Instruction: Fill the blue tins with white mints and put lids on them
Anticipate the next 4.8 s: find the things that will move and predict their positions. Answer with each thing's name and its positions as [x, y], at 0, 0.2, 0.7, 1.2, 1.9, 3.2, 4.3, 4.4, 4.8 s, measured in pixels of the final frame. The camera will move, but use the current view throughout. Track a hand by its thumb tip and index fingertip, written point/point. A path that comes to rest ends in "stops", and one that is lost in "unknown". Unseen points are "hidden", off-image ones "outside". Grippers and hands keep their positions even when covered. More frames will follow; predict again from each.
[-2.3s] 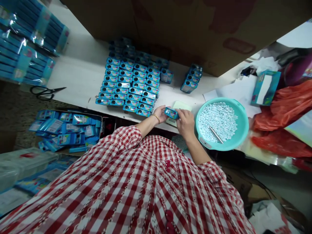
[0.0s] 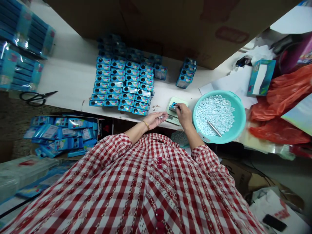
small blue mint tin: [175, 107] [175, 107] [175, 107] [176, 107] [161, 77] stops
small blue mint tin: [183, 82] [183, 82] [183, 82] [183, 82] [183, 82] [183, 82] [183, 82] [177, 109] [165, 84]
left hand: [162, 114]/[166, 113] [159, 116]/[163, 114] [151, 119]/[153, 115] [146, 118]/[148, 115] [136, 121]/[137, 118] [156, 125]/[159, 118] [158, 114]/[160, 116] [156, 113]/[158, 116] [148, 115]/[150, 117]
right hand: [176, 108]/[174, 106] [182, 110]/[179, 107] [195, 115]/[198, 109] [176, 112]/[181, 101] [163, 82]/[162, 75] [156, 126]/[153, 123] [181, 113]/[183, 104] [181, 114]/[182, 106] [168, 88]/[169, 82]

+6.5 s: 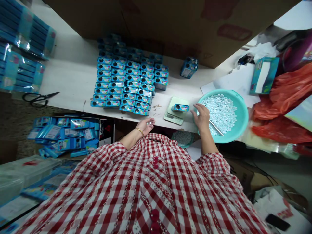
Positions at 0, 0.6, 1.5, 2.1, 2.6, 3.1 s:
small blue mint tin: [181, 108] [181, 108] [179, 108] [161, 89] stops
small blue mint tin: [188, 70] [188, 70] [188, 70] [187, 68] [184, 84] [179, 107]
left hand: [151, 119]/[153, 119] [155, 121]/[156, 118] [148, 117]/[149, 115] [145, 116]/[144, 115] [147, 117]/[146, 116] [151, 120]/[152, 119]
right hand: [192, 110]/[193, 105] [182, 113]/[185, 102] [182, 110]/[181, 105] [182, 78]/[183, 73] [187, 85]/[184, 85] [189, 109]/[189, 103]

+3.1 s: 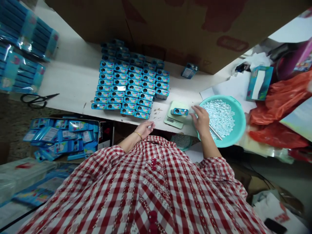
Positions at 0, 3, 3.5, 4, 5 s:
small blue mint tin: [180, 112] [174, 110] [169, 109] [169, 111] [175, 114]
left hand: [152, 124]/[153, 123] [166, 105]/[171, 105] [167, 105]/[168, 104] unknown
right hand: [189, 114]/[189, 108] [164, 116]/[160, 112] [173, 111]/[170, 104] [175, 113]/[169, 106] [178, 118]/[179, 109]

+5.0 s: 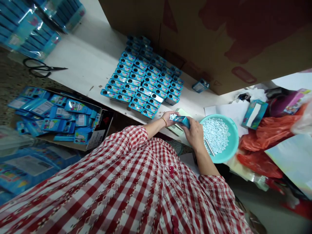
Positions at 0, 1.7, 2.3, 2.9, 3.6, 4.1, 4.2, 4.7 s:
handful of white mints: [173, 117] [148, 126] [138, 127] [154, 121] [171, 120] [160, 122] [154, 125] [141, 126]
left hand: [175, 112]/[179, 112] [150, 121]/[153, 122] [140, 122]/[143, 122] [158, 115]/[161, 114] [173, 115]/[176, 115] [162, 117]/[165, 117] [156, 120]/[159, 121] [144, 122]/[145, 122]

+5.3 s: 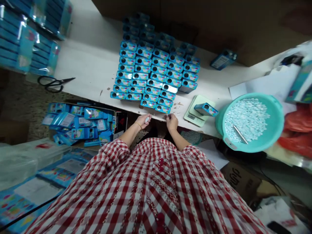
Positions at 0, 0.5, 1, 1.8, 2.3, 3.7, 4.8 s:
small blue mint tin: [206, 110] [206, 110] [206, 110] [206, 110] [206, 110] [206, 110] [185, 91]
handful of white mints: [147, 120] [150, 120] [145, 125] [175, 125] [180, 127] [171, 122] [168, 119]
left hand: [151, 114]/[151, 115] [152, 114]/[153, 114] [146, 119]/[148, 120] [179, 118]/[184, 119] [183, 122]/[186, 123] [173, 117]/[178, 116] [169, 114]/[173, 112]
right hand: [169, 116]/[169, 116] [196, 115]/[195, 112] [162, 119]/[160, 120] [180, 128]/[175, 123] [188, 129]/[185, 128] [208, 102]/[204, 99] [188, 95]/[187, 90]

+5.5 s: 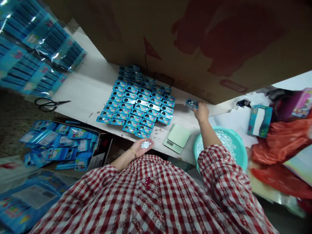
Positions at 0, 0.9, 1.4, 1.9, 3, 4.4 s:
small blue mint tin: [193, 105] [179, 137] [179, 137] [179, 137] [174, 139] [181, 138]
handful of white mints: [146, 144] [149, 147] [150, 148] [150, 149] [159, 136] [148, 154]
left hand: [147, 140]/[151, 138] [151, 142]/[155, 141] [152, 143]/[157, 142] [152, 144]/[157, 142] [160, 131]/[163, 130] [152, 149]/[155, 149]
right hand: [194, 108]/[195, 104] [194, 142]/[197, 136] [199, 144]/[199, 140] [179, 141]/[184, 134] [178, 143]/[178, 136] [153, 156]/[151, 152]

